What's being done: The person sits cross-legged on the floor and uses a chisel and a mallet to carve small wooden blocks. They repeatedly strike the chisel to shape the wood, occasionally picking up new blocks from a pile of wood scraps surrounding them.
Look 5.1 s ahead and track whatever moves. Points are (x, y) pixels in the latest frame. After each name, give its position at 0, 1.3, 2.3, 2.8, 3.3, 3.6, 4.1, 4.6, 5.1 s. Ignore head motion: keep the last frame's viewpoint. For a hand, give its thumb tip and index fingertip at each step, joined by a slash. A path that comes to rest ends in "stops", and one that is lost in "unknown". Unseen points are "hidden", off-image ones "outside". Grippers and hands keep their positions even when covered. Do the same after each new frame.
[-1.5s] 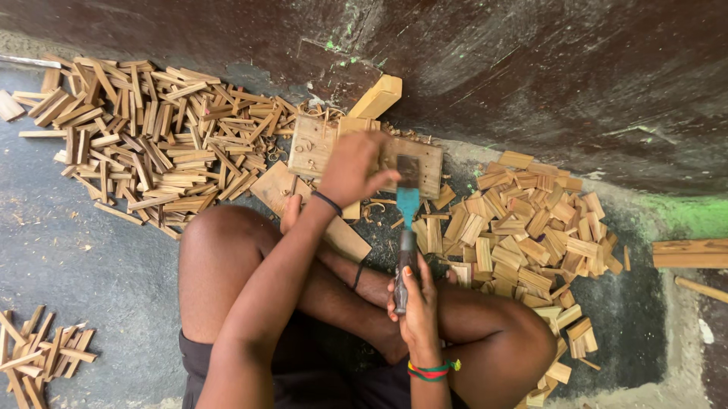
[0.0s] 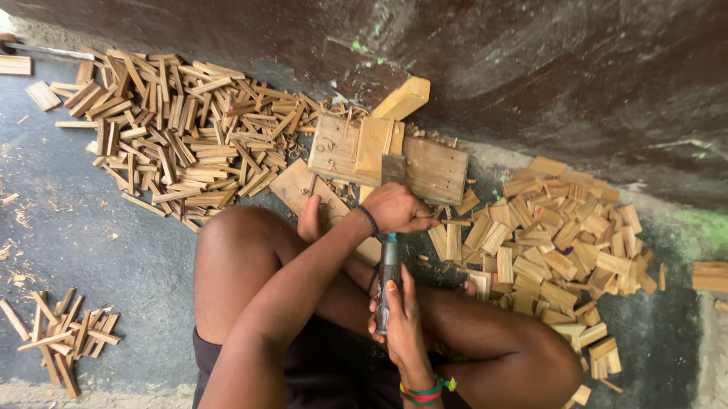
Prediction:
wide chisel with teal blade and dark handle: (391, 245) (444, 233) (423, 246) (419, 248) (415, 247) (418, 249) (418, 247) (419, 248) (411, 251)
left hand: (434, 225)/(415, 220) (390, 161)/(377, 133) (388, 159)/(382, 141) (395, 162)/(393, 138) (395, 164)/(388, 128) (386, 175)/(393, 131) (406, 173)/(388, 120) (389, 160)/(387, 125) (445, 234)/(448, 200)
right hand: (391, 282)/(395, 262) (430, 265)/(438, 250) (406, 281)/(406, 278) (394, 282)/(410, 264) (396, 282)/(412, 261) (400, 282)/(414, 262) (399, 281)/(414, 262) (400, 280)/(416, 261) (413, 293)/(426, 265)

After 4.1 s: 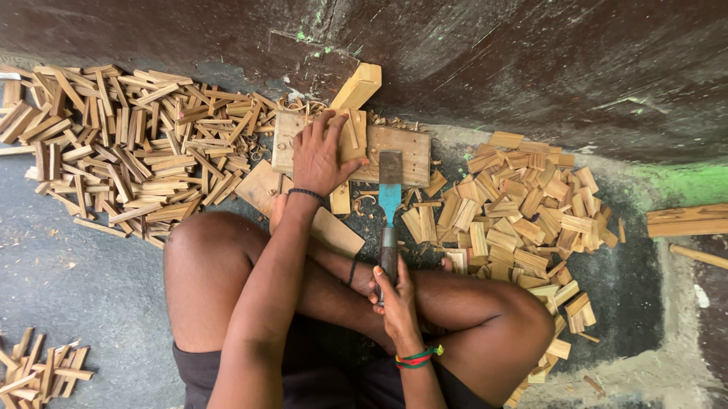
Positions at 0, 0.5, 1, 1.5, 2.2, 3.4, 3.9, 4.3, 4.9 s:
wide chisel with teal blade and dark handle: (389, 234) (390, 235) (381, 238) (373, 242) (367, 239) (366, 202) (375, 233) (370, 238) (368, 238)
left hand: (366, 163)/(342, 112) (349, 152)/(341, 118) (410, 216)/(409, 183) (412, 220)/(390, 219) (402, 206)/(382, 209) (406, 173)/(386, 172) (416, 210)/(397, 207) (408, 209)/(396, 208) (403, 204)/(390, 207)
right hand: (375, 269)/(387, 250) (375, 269)/(389, 248) (388, 278)/(398, 250) (387, 278)/(390, 252) (380, 275)/(384, 250) (376, 234)/(379, 212) (385, 272)/(390, 245) (382, 275)/(386, 248) (374, 278)/(383, 251)

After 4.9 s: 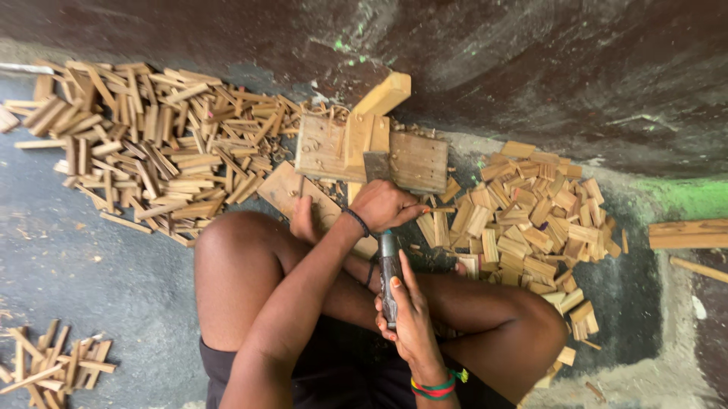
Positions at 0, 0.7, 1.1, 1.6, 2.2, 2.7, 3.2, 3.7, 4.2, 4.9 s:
wide chisel with teal blade and dark handle: (388, 241) (381, 232) (381, 226) (382, 203) (438, 226) (427, 240) (426, 241) (395, 241) (390, 241) (376, 237)
left hand: (424, 210)/(409, 212) (421, 203)/(403, 204) (420, 197)/(400, 199) (422, 179)/(407, 178) (387, 172)/(384, 156) (369, 158)/(363, 137) (372, 150)/(354, 124) (433, 221)/(414, 218) (422, 215)/(405, 213) (414, 212)/(390, 208)
right hand: (394, 281)/(401, 254) (382, 269)/(395, 243) (378, 259)/(392, 236) (380, 235)/(394, 212) (435, 261)/(444, 238) (426, 274)/(434, 251) (425, 275)/(434, 252) (408, 278)/(407, 253) (401, 277)/(401, 252) (376, 274)/(388, 248)

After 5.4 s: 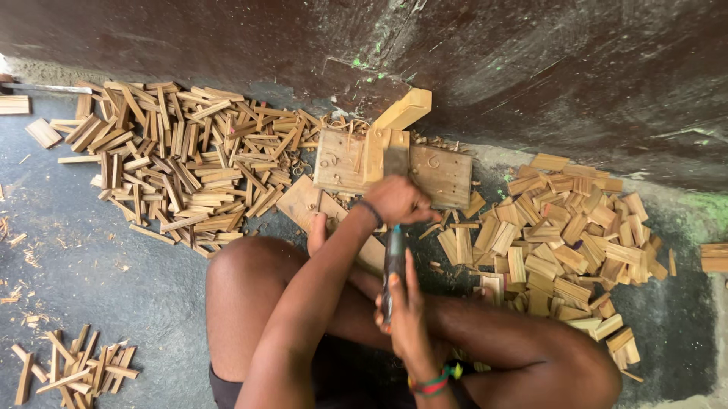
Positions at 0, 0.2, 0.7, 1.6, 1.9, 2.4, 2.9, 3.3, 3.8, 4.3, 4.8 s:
wide chisel with teal blade and dark handle: (396, 239) (399, 231) (420, 236) (413, 272) (412, 272) (399, 265) (397, 257) (399, 233) (401, 229) (439, 264) (433, 261)
small thin wooden stick: (387, 142) (387, 142) (387, 142) (387, 142) (387, 142) (387, 142) (387, 142) (387, 146) (386, 151) stops
left hand: (437, 219)/(412, 214) (439, 206)/(417, 199) (463, 220)/(441, 210) (452, 250)/(437, 246) (451, 247)/(427, 246) (441, 241)/(419, 240) (437, 232)/(416, 230) (442, 211)/(417, 209) (437, 206)/(424, 199) (387, 198)/(385, 167) (391, 188)/(385, 169)
right hand: (393, 276)/(408, 252) (398, 263)/(410, 238) (423, 269)/(432, 243) (423, 313)/(426, 282) (419, 312)/(425, 282) (402, 305)/(412, 278) (395, 293)/(408, 267) (398, 267)/(412, 244) (404, 260)/(412, 237) (438, 292)/(440, 274) (424, 293)/(438, 273)

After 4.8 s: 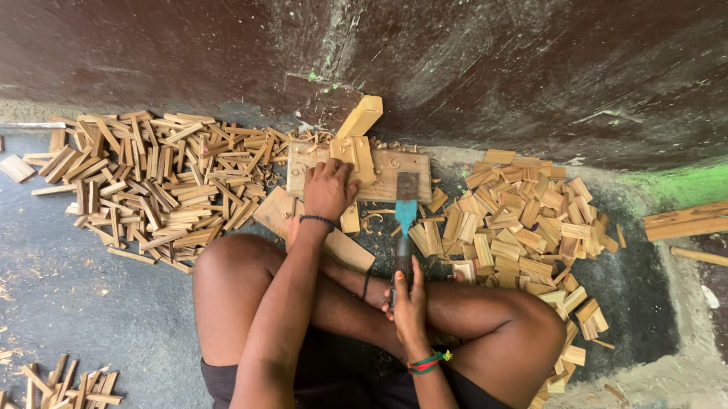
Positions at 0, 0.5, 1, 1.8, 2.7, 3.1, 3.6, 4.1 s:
wide chisel with teal blade and dark handle: (404, 244) (387, 249) (407, 245) (379, 249) (367, 220) (363, 211) (436, 225) (439, 244)
left hand: (356, 181)/(350, 165) (356, 173)/(345, 164) (404, 208)/(393, 175) (411, 225)/(394, 226) (401, 200)/(380, 197) (398, 190)/(384, 187) (360, 173)/(350, 154) (350, 164)/(338, 166)
right hand: (398, 274)/(410, 256) (387, 280)/(398, 260) (411, 276)/(414, 258) (393, 278)/(390, 259) (370, 250)/(376, 234) (366, 237)/(367, 222) (439, 254)/(431, 247) (436, 270)/(444, 258)

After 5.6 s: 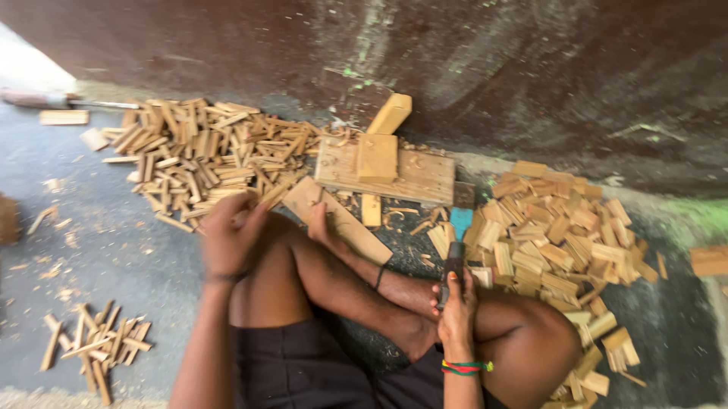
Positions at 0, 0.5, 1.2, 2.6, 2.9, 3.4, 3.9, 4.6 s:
small thin wooden stick: hidden hidden hidden hidden hidden hidden (301, 163) (353, 164)
left hand: (262, 209)/(251, 200) (63, 375)/(17, 396) (219, 177)/(222, 168) (249, 143)/(259, 138) (267, 148)/(278, 137) (256, 163)/(250, 160) (301, 171)/(285, 172) (351, 160)/(334, 169)
right hand: (451, 274)/(458, 264) (444, 270)/(452, 261) (434, 264)/(448, 257) (432, 266)/(460, 257) (429, 267)/(456, 257) (431, 271)/(460, 261) (429, 272)/(456, 261) (423, 269)/(446, 258)

